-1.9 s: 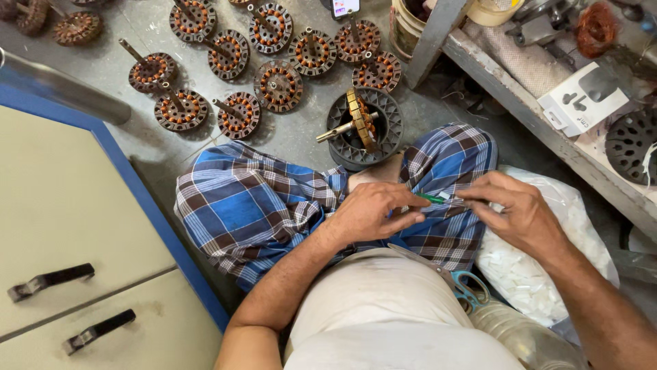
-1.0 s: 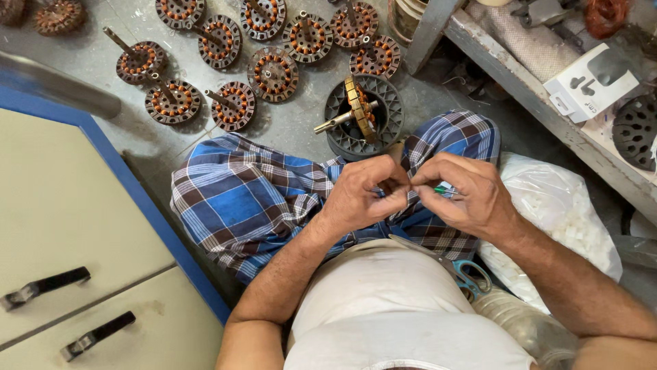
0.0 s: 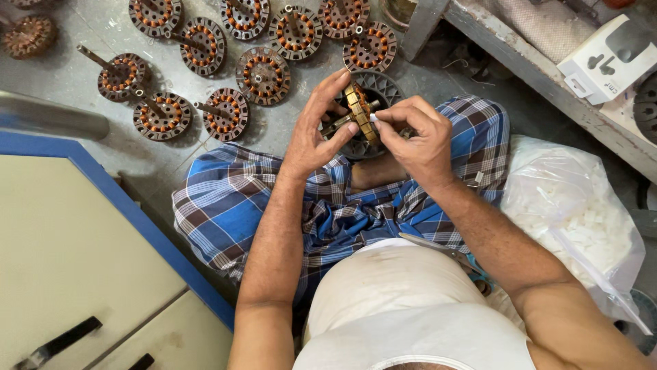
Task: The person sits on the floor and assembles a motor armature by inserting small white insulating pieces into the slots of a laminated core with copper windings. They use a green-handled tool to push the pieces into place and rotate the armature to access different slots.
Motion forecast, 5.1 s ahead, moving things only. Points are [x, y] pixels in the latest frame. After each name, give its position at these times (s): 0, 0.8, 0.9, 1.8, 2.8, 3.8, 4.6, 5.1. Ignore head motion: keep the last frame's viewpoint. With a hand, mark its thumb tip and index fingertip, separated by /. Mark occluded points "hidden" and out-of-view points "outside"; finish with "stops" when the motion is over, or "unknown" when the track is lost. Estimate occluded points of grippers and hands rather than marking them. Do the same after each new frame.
small white insulating piece: [479, 177] [479, 177] [479, 177] [479, 177] [479, 177] hidden [411, 174] [397, 168]
left hand: [358, 127]/[346, 76] [360, 125]/[347, 78] [360, 125]/[348, 78] [362, 132]/[355, 119] [354, 125]/[351, 114] [383, 157]/[343, 70] [400, 181]/[396, 172] [390, 176]/[393, 171]
right hand: [379, 121]/[380, 114] [377, 126]/[375, 117] [378, 125]/[375, 116] [381, 118]/[378, 111] [374, 116]/[373, 105] [467, 190]/[462, 174] [425, 184]/[425, 168] [407, 177]/[404, 164]

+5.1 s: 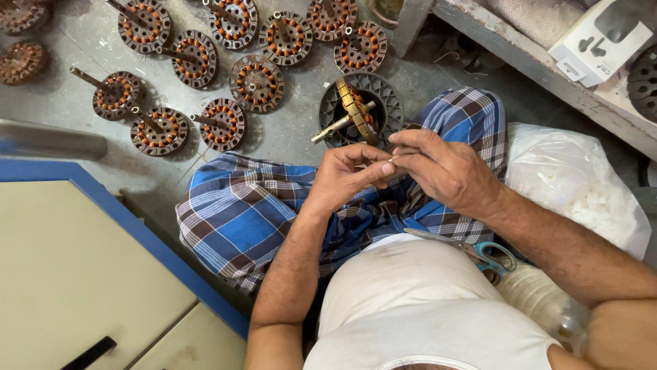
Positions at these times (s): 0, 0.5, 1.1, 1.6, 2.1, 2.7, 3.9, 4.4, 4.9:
small white insulating piece: [393, 158] [391, 162] [375, 121] [370, 116] [368, 119] hidden [360, 124] [351, 131] hidden
left hand: [387, 166]/[389, 162] [385, 167]/[382, 160] [350, 129]/[334, 90] [360, 127]/[348, 80] [353, 125]/[348, 86] [353, 125]/[347, 88] [356, 136]/[349, 124] [354, 134]/[347, 123] [348, 127]/[343, 120]
right hand: [402, 165]/[398, 153] [399, 165]/[396, 155] [383, 129]/[380, 119] [376, 121]/[378, 116] [376, 128]/[374, 121] [374, 124]/[372, 114] [373, 119]/[367, 116] [369, 122]/[364, 116] [365, 118]/[364, 104]

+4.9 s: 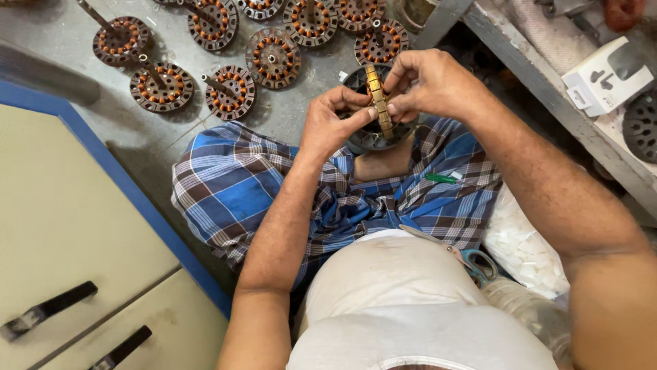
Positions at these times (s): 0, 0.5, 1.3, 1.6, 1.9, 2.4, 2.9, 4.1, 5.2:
motor armature with yellow rim and copper windings: [379, 102] [387, 99] [391, 103] [390, 103] [387, 100] [383, 99] [385, 102] [391, 93] [403, 102]
small white insulating piece: [456, 176] [456, 176] [434, 142] [425, 128] [393, 108] [391, 104] hidden hidden hidden
small white insulating piece: hidden hidden hidden hidden hidden hidden hidden [405, 140] [418, 127]
left hand: [373, 112]/[368, 104] [372, 129]/[362, 60] [391, 142]/[383, 64] [384, 122]/[382, 65] [379, 119]/[381, 67] [378, 117]/[380, 69] [374, 109]/[380, 71] [393, 139]/[403, 140] [392, 129]/[395, 102]
right hand: [392, 105]/[394, 91] [462, 180]/[461, 165] [468, 174]/[467, 164] [432, 132]/[425, 125] [396, 110]/[395, 106] [396, 107]/[395, 107] [390, 96]/[394, 105] [418, 141]/[414, 126] [422, 134]/[421, 122]

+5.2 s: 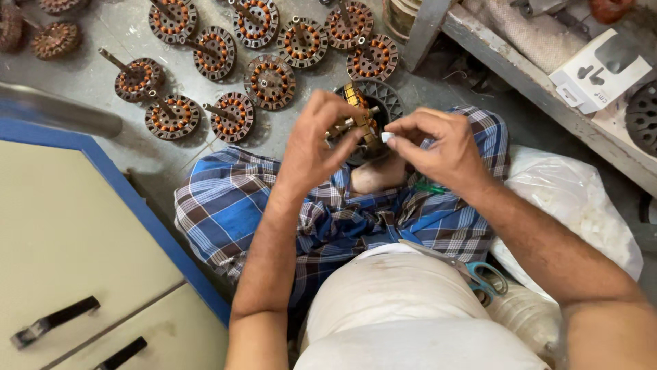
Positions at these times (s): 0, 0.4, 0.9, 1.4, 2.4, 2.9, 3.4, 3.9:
small white insulating piece: [387, 137] [370, 122] [368, 117] [368, 119] [369, 120] [368, 122] [362, 124] hidden
left hand: [361, 140]/[360, 115] [357, 136]/[351, 76] [359, 132]/[352, 77] [356, 125]/[353, 81] [358, 134]/[350, 117] [360, 132]/[354, 120] [360, 130]/[356, 121] [358, 126]/[356, 116]
right hand: [391, 142]/[389, 131] [375, 125]/[374, 118] [376, 127]/[375, 119] [374, 130]/[371, 119] [378, 117]/[375, 112] [378, 119]/[373, 114] [378, 120]/[374, 115] [377, 116]/[380, 107]

